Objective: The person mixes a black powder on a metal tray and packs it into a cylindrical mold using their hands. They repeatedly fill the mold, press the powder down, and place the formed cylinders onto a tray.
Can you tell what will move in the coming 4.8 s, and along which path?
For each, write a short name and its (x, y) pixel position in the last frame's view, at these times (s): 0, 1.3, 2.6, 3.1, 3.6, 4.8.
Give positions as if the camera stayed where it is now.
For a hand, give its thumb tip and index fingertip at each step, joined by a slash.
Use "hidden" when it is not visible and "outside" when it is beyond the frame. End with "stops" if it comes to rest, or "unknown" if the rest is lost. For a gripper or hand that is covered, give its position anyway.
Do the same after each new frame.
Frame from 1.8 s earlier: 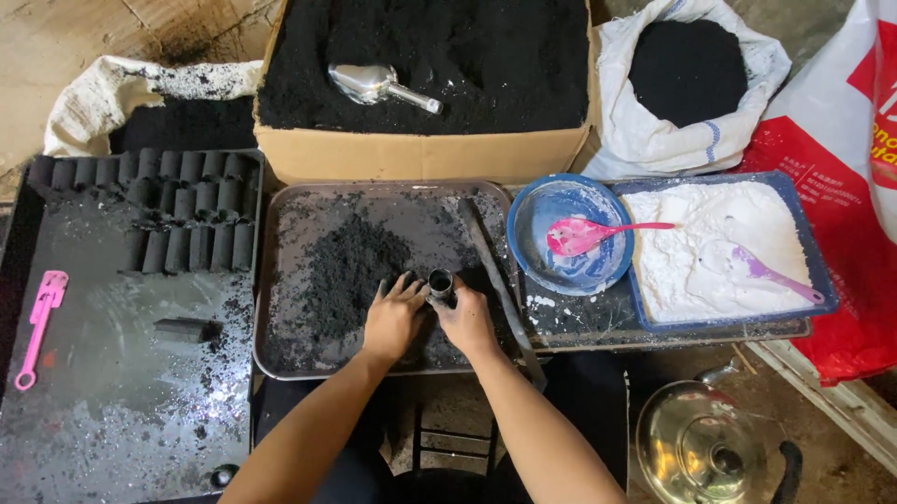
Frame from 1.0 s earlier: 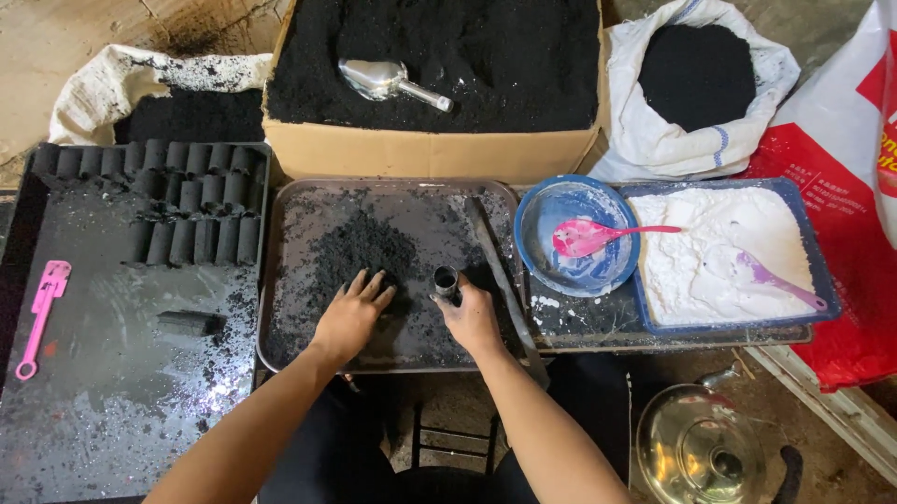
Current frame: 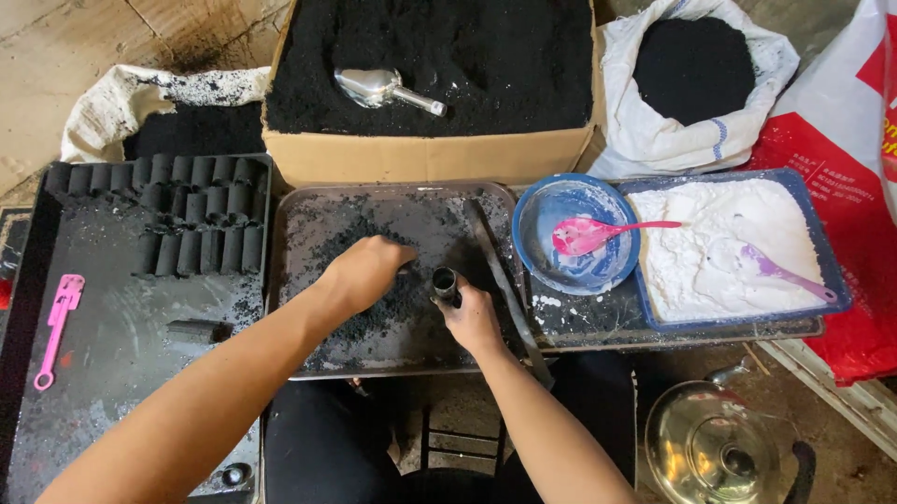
left hand: (388, 267)/(411, 260) (431, 272)/(443, 271) (435, 311)/(448, 263) (401, 319)/(408, 307) (367, 317)/(379, 312) (423, 264)/(441, 266)

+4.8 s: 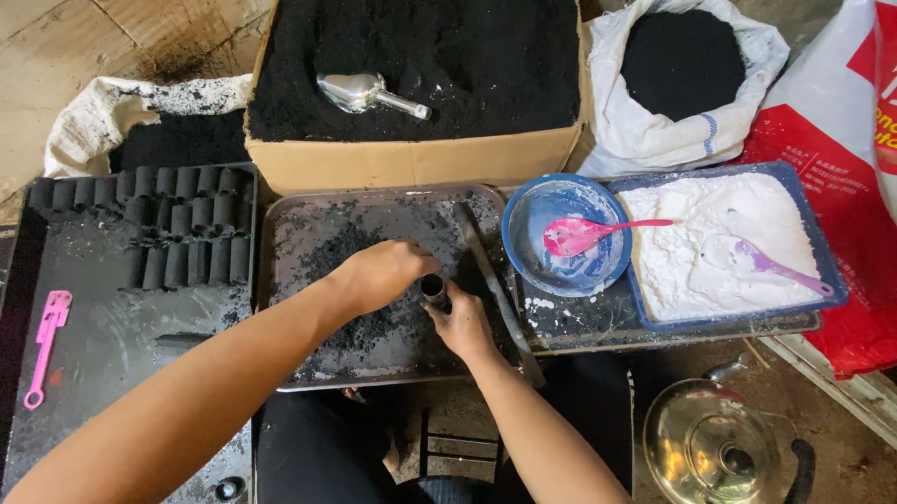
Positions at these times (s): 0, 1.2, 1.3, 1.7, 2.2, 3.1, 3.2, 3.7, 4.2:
left hand: (408, 272)/(427, 273) (418, 271)/(430, 277) (418, 272)/(431, 278) (412, 289)/(436, 280) (413, 307)/(424, 277) (345, 340)/(376, 316) (346, 332)/(369, 320) (351, 289)/(382, 278) (396, 268)/(416, 271)

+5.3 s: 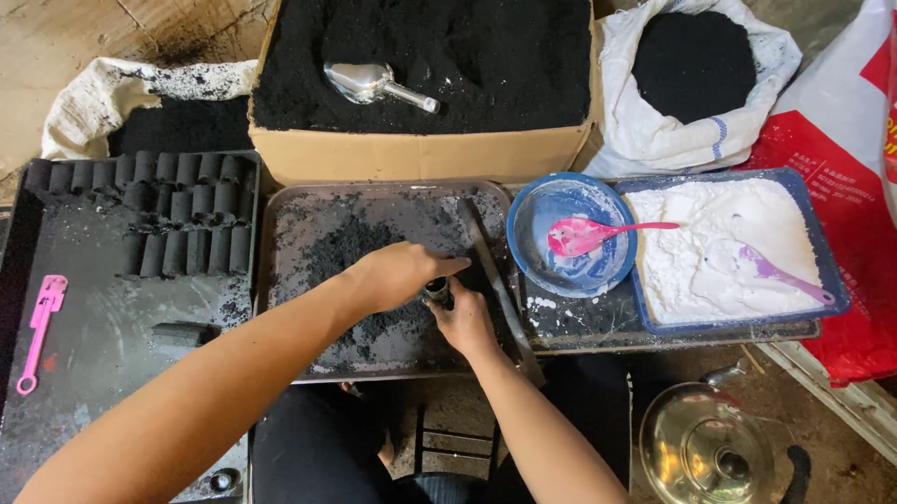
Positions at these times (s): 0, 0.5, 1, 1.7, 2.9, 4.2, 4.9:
left hand: (413, 274)/(463, 265) (424, 278)/(442, 265) (427, 306)/(441, 280) (338, 356)/(371, 319) (402, 265)/(435, 262) (420, 272)/(442, 270) (417, 279)/(452, 271)

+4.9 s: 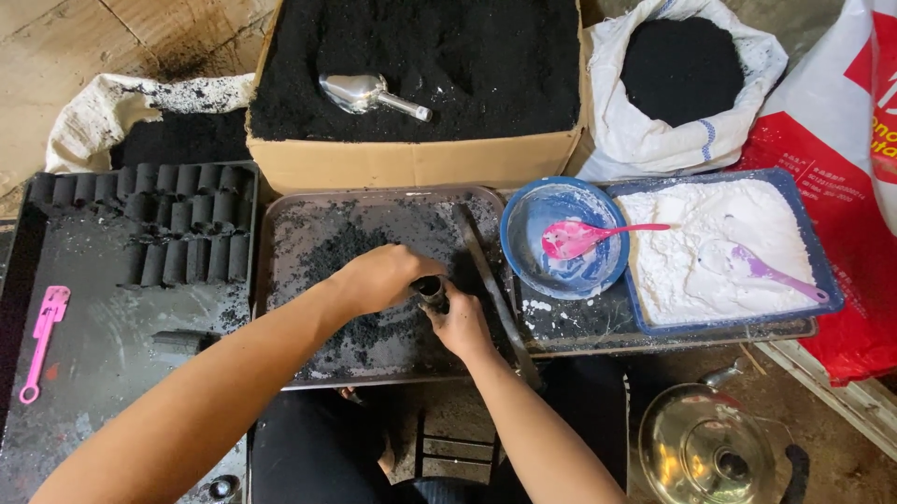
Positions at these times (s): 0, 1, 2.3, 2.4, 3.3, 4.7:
left hand: (412, 283)/(446, 274) (416, 272)/(438, 252) (354, 354)/(365, 317) (340, 354)/(361, 320) (368, 298)/(394, 282) (412, 278)/(447, 270)

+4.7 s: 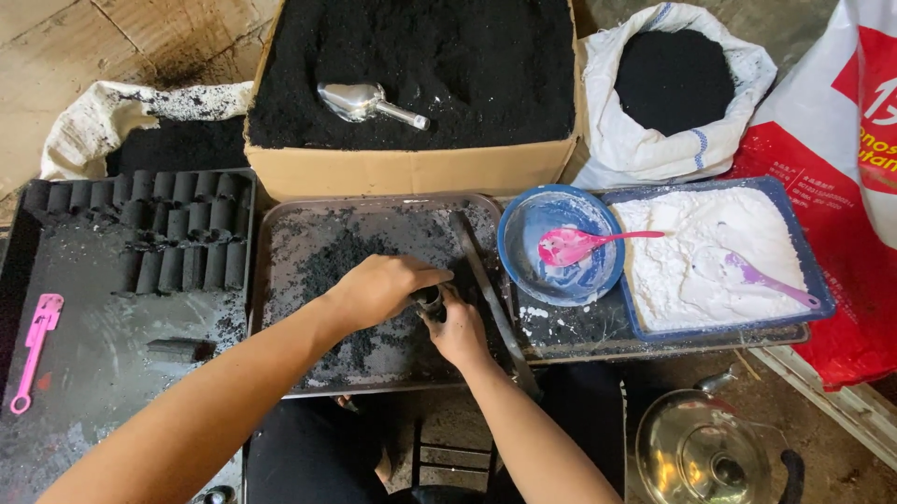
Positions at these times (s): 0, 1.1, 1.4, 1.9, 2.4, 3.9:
left hand: (409, 285)/(445, 277) (382, 336)/(401, 324) (348, 369)/(369, 336) (339, 329)/(350, 321) (386, 298)/(416, 279) (415, 294)/(450, 281)

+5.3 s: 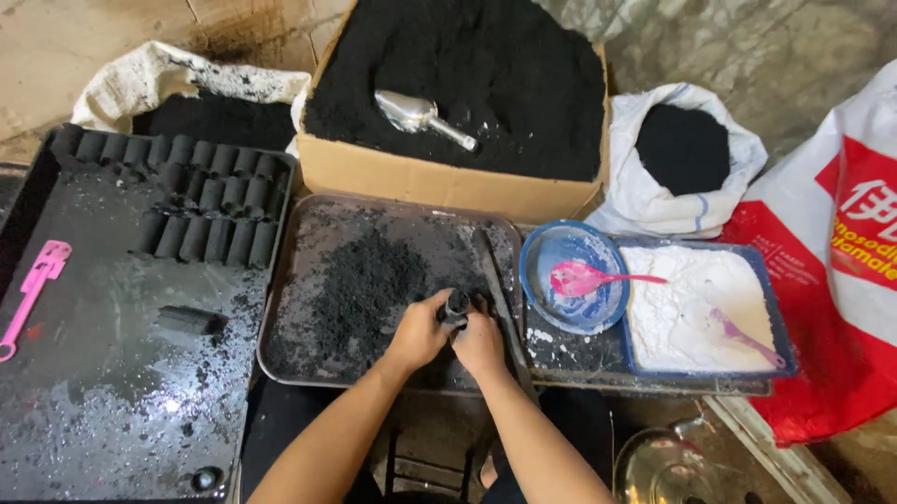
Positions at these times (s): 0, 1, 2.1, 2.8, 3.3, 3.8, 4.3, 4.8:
left hand: (456, 321)/(465, 292) (450, 327)/(457, 296) (447, 330)/(454, 298) (452, 328)/(455, 294) (446, 330)/(450, 295) (455, 327)/(458, 294) (421, 332)/(415, 295) (399, 350)/(359, 315)
right hand: (459, 329)/(460, 318) (440, 317)/(456, 288) (464, 303)/(471, 304) (467, 305)/(472, 307) (461, 300)/(469, 296) (461, 312)/(466, 291) (451, 321)/(458, 296) (447, 323)/(455, 308)

